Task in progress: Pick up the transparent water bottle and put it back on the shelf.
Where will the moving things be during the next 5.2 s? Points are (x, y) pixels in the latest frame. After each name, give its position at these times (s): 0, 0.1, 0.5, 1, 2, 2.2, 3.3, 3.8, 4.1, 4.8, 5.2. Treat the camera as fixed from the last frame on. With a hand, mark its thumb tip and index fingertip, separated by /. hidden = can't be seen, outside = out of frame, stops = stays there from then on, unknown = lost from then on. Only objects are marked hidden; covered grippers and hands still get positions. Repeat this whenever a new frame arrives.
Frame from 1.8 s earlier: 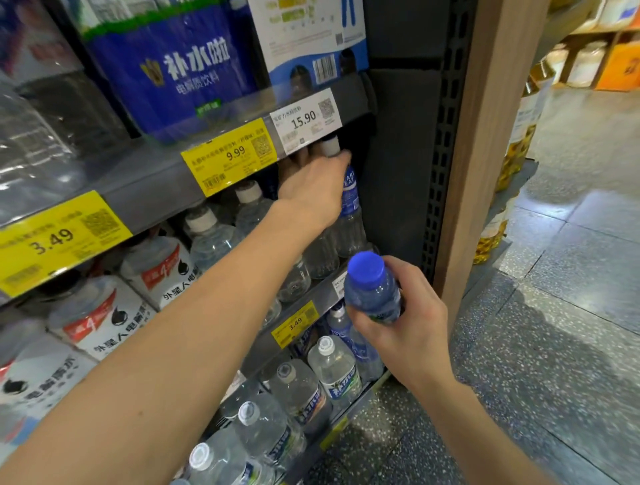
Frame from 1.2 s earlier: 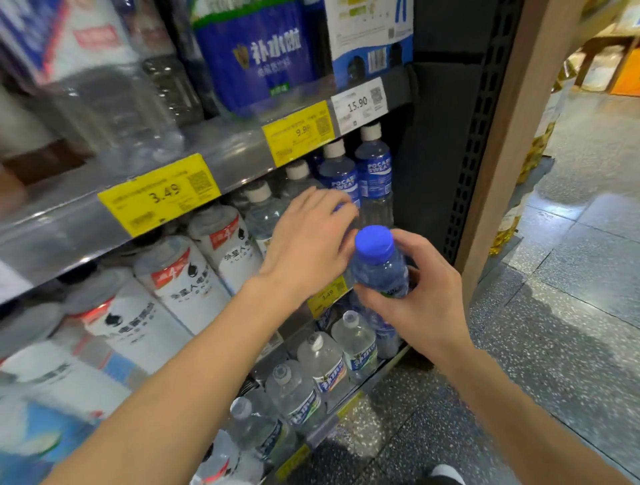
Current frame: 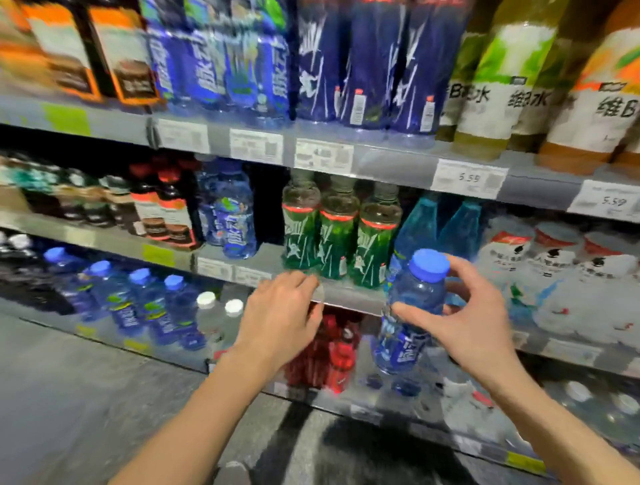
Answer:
blue-capped blue drink bottle: (411, 312) (373, 299) (279, 242) (259, 215) (263, 227) (263, 219) (257, 220) stops
left hand: (318, 313)/(309, 299) (291, 306)/(283, 293) (245, 286)/(239, 279) (235, 280)/(230, 271) (239, 273)/(236, 265) (241, 271)/(239, 264) (249, 269)/(244, 260) (279, 283)/(271, 275) (336, 299)/(327, 287) (478, 305)/(471, 264) (525, 267)/(496, 214)
right hand: (392, 315)/(416, 267) (352, 301)/(372, 257) (249, 244)/(270, 204) (227, 218)/(249, 180) (237, 234)/(253, 193) (232, 223)/(256, 180) (249, 210)/(250, 179) (329, 269)/(335, 240) (401, 283)/(408, 253) (511, 297)/(510, 279) (544, 298)/(541, 281)

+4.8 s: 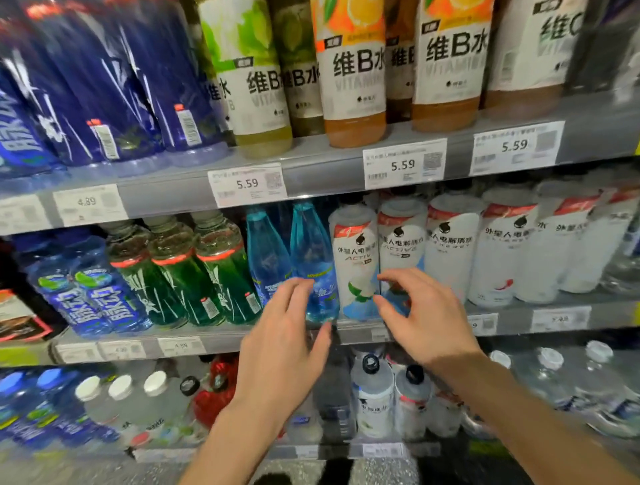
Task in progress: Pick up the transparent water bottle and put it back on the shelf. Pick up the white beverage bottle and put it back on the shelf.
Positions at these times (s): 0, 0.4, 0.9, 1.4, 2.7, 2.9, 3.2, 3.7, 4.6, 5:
white and blue coconut-label bottle: (355, 258) (355, 259) (357, 260) (362, 275) (470, 361) (476, 365) (474, 368) (487, 370) (483, 376) (455, 385)
white black-capped bottle with red stripe: (413, 402) (413, 402) (413, 402) (413, 402) (413, 402) (413, 402) (413, 402) (413, 402) (419, 401) (393, 386)
left hand: (334, 320)/(317, 274) (381, 258)/(336, 208) (386, 267)/(343, 222) (387, 302)/(361, 241) (422, 368)/(399, 382) (396, 386)/(385, 371) (431, 425)/(427, 356) (415, 426)/(420, 392) (429, 417)/(422, 371) (408, 394)/(397, 344)
right hand: (378, 296)/(376, 275) (411, 287)/(405, 268) (415, 289)/(409, 265) (407, 294)/(403, 261) (456, 356)/(455, 311) (463, 357)/(466, 315) (460, 361)/(462, 317) (473, 365)/(476, 321) (467, 373)/(470, 329) (439, 384)/(446, 342)

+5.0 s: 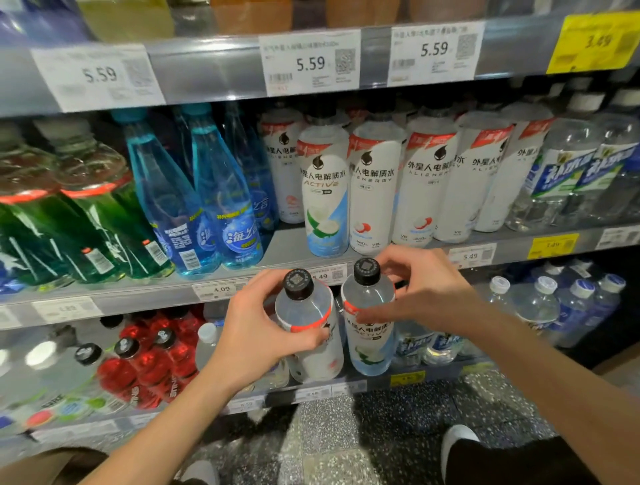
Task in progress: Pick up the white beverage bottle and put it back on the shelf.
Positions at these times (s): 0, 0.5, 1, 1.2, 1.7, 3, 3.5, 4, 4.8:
white and blue coconut-label bottle: (369, 318) (353, 328) (344, 324) (341, 332) (337, 345) stops
white black-capped bottle with red stripe: (309, 326) (291, 308) (270, 289) (262, 286) (257, 282) (274, 233) (274, 188) (275, 197) (271, 191)
left hand: (324, 333)/(313, 282) (311, 302)/(295, 254) (292, 278)/(265, 233) (281, 276)/(255, 231) (280, 272)/(251, 230) (290, 235)/(259, 158) (237, 233)/(235, 194) (254, 239)/(241, 189) (276, 236)/(262, 202)
right hand: (353, 318)/(364, 278) (337, 335)/(347, 298) (342, 335)/(353, 301) (341, 343)/(354, 307) (342, 345)/(345, 324) (268, 278)/(282, 215) (250, 230)/(282, 173) (264, 231)/(295, 180) (304, 186)/(317, 157)

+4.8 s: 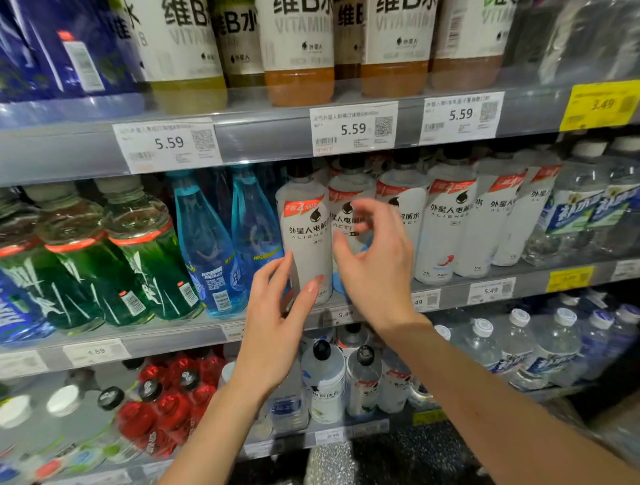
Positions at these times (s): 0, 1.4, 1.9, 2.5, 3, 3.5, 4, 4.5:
white and blue coconut-label bottle: (350, 215) (369, 239) (420, 253) (461, 326) (480, 337) (520, 345) (511, 353) (450, 358)
white black-capped bottle with red stripe: (394, 380) (394, 380) (394, 380) (394, 380) (405, 379) (416, 377) (427, 358) (389, 321)
left hand: (316, 280)/(296, 245) (316, 307)/(320, 284) (347, 315)/(348, 301) (390, 360)/(394, 323) (395, 378)/(403, 338) (425, 389)/(416, 345) (436, 371)/(430, 323) (398, 317)/(372, 258)
right hand: (339, 231)/(350, 204) (354, 242)/(377, 194) (405, 251)/(439, 193) (440, 324)/(449, 274) (459, 339)/(460, 286) (491, 350)/(492, 294) (481, 356)/(487, 301) (431, 359)/(438, 320)

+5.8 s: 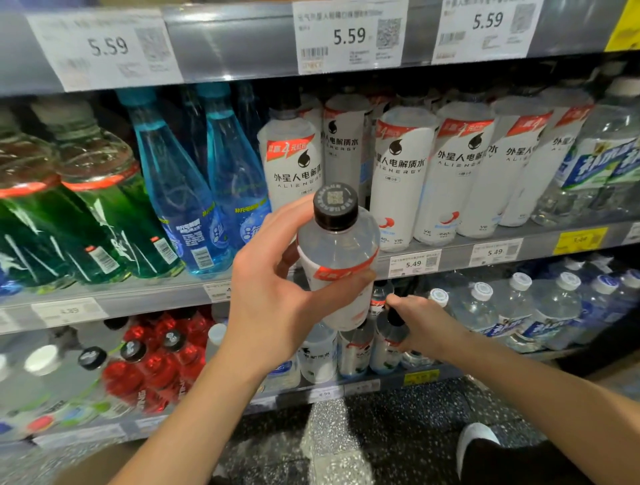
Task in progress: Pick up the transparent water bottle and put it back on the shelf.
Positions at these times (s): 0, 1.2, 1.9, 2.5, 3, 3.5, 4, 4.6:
white black-capped bottle with red stripe: (340, 258) (396, 180) (370, 170) (360, 182) (364, 168) (357, 162) (347, 165) (350, 167)
left hand: (369, 269)/(342, 198) (422, 211)/(368, 119) (370, 211)/(343, 160) (361, 212)/(340, 171) (380, 206)/(337, 169) (366, 185)/(332, 177) (379, 184)/(362, 200) (360, 200)/(338, 195)
right hand: (397, 345)/(392, 317) (355, 240)/(382, 190) (358, 220)/(365, 194) (350, 227)/(376, 182) (357, 211)/(389, 164) (377, 197)/(376, 177) (362, 231)/(368, 178) (349, 231)/(366, 186)

